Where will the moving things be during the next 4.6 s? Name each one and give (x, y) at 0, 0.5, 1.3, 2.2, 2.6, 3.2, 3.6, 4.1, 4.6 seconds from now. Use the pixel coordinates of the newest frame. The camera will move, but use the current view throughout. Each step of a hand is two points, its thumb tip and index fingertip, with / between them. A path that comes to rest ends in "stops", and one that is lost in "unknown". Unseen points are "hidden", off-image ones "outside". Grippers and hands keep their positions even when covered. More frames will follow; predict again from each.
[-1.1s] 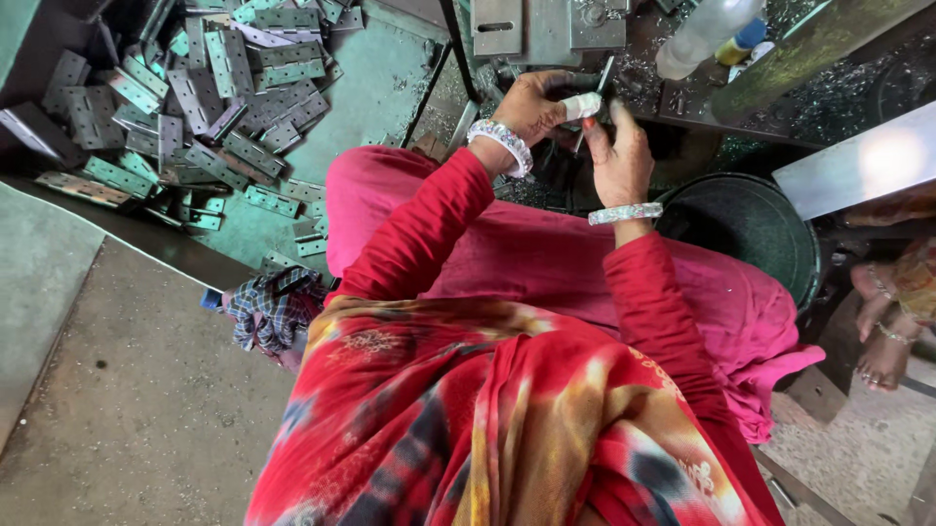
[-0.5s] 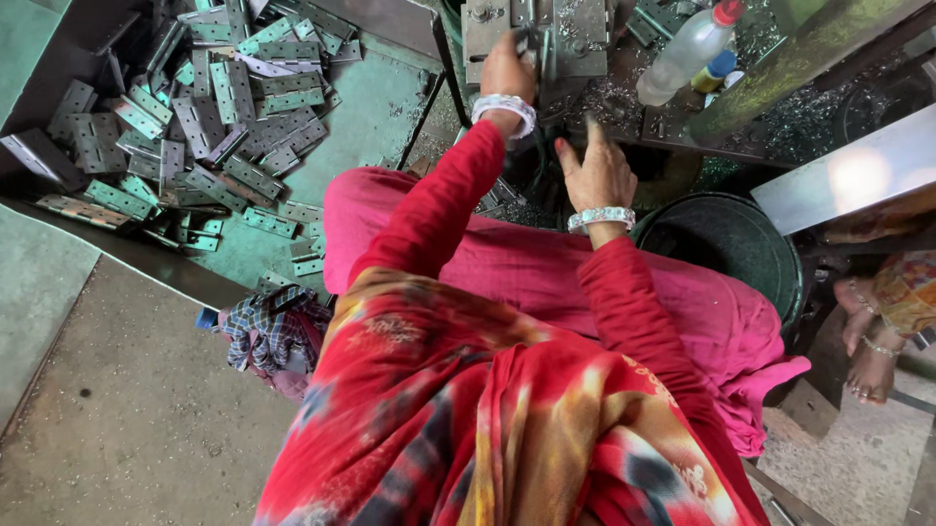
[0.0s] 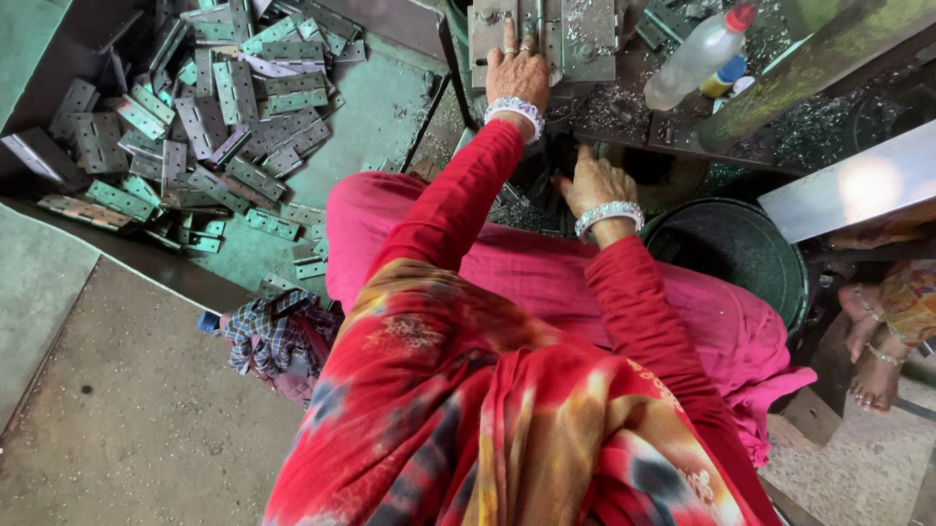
steel hinge with holes: (525, 35) (521, 38) (523, 19) (544, 40) (557, 37) (527, 25) (524, 46) (524, 31) hidden
drill press feed lever with dark wrapped grip: (562, 152) (565, 162) (566, 176) (562, 143) (562, 145) (563, 154) (566, 185) (571, 177) (569, 167)
left hand: (542, 73)/(536, 64) (538, 67)/(536, 65) (544, 54)/(533, 36) (537, 53)/(532, 23) (564, 68)/(562, 43) (558, 51)/(536, 21) (541, 84)/(530, 77) (545, 63)/(534, 49) (536, 46)/(538, 29)
right hand: (559, 185)/(588, 164) (566, 192)/(595, 179) (562, 202)/(589, 195) (563, 161)/(581, 152) (565, 164)/(584, 149) (561, 183)/(590, 160) (561, 194)/(587, 181) (565, 198)/(591, 191) (566, 201)/(593, 197)

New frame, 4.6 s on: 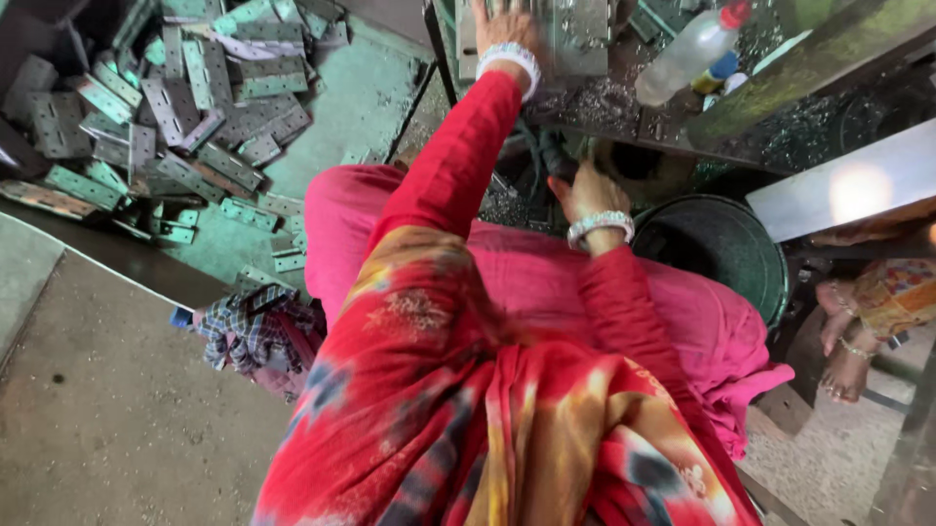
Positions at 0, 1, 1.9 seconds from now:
drill press feed lever with dark wrapped grip: (557, 158) (590, 115) (593, 112)
left hand: (526, 31)/(528, 14) (313, 141)/(271, 114) (346, 138)/(337, 132)
right hand: (554, 193)/(580, 190) (606, 110)/(633, 103) (532, 240)/(542, 221)

